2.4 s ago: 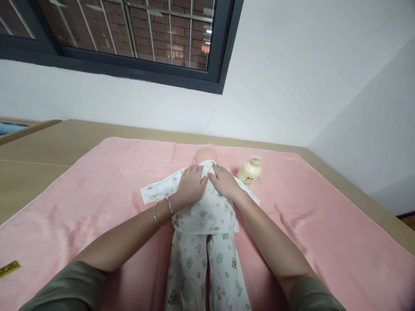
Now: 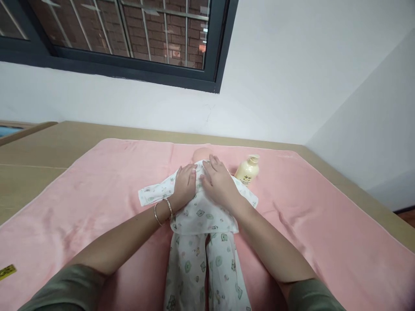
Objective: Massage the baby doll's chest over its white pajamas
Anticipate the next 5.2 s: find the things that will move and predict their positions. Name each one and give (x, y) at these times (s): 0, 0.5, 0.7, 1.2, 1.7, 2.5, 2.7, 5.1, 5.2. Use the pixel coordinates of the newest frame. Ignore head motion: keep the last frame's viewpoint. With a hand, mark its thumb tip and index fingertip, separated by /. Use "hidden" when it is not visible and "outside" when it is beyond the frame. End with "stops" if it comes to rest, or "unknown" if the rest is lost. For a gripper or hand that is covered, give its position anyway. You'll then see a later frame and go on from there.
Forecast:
right hand: (202, 174)/(202, 162) (200, 176)/(200, 165) (198, 182)/(198, 168) (198, 180)/(198, 168) (235, 161)/(238, 141) (247, 154)/(245, 160) (247, 150)/(245, 159) unknown

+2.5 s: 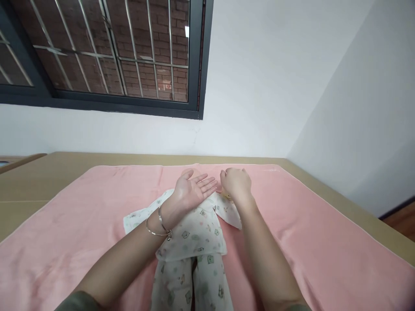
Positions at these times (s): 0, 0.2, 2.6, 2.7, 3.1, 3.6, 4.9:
left hand: (196, 170)/(207, 173) (181, 168)/(194, 168) unknown

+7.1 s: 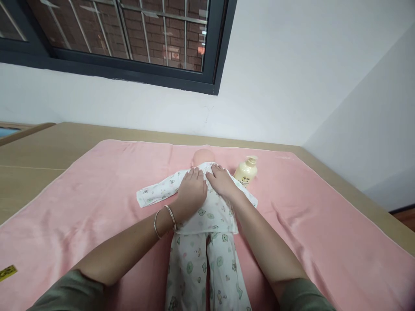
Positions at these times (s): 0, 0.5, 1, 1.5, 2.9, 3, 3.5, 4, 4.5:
right hand: (207, 171)/(210, 167) (207, 172)/(209, 167) (208, 173)/(207, 174) (205, 176)/(206, 171) (204, 181)/(208, 171) (204, 179)/(208, 171) (206, 182)/(206, 177) (207, 177)/(208, 171) (208, 174)/(209, 173)

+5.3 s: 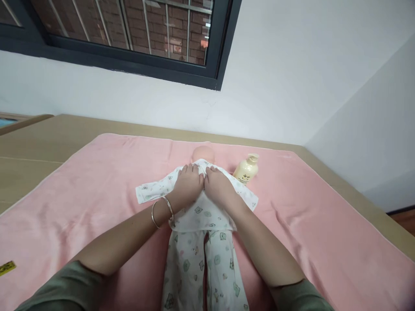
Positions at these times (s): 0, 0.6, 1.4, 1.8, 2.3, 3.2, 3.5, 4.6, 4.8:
right hand: (206, 176)/(203, 171) (205, 173)/(206, 166) (208, 167)/(208, 168) (203, 173)/(205, 164) (205, 172)/(206, 162) (208, 167)/(209, 161) (205, 175)/(204, 165) stops

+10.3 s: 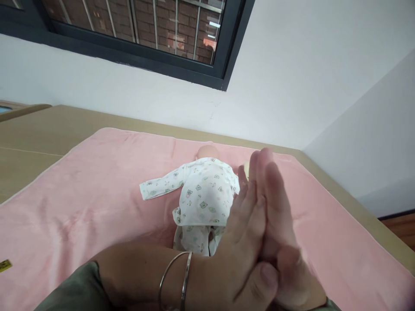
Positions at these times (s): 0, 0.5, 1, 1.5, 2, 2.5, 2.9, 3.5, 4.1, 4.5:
right hand: (215, 224)/(258, 163) (183, 271)/(201, 190) (209, 173)/(201, 164) (207, 174)/(211, 164) (206, 175)/(207, 164) (212, 170)/(215, 163) (212, 174)/(213, 163) (212, 168)/(211, 164) (215, 167)/(215, 163) (207, 179)/(211, 167)

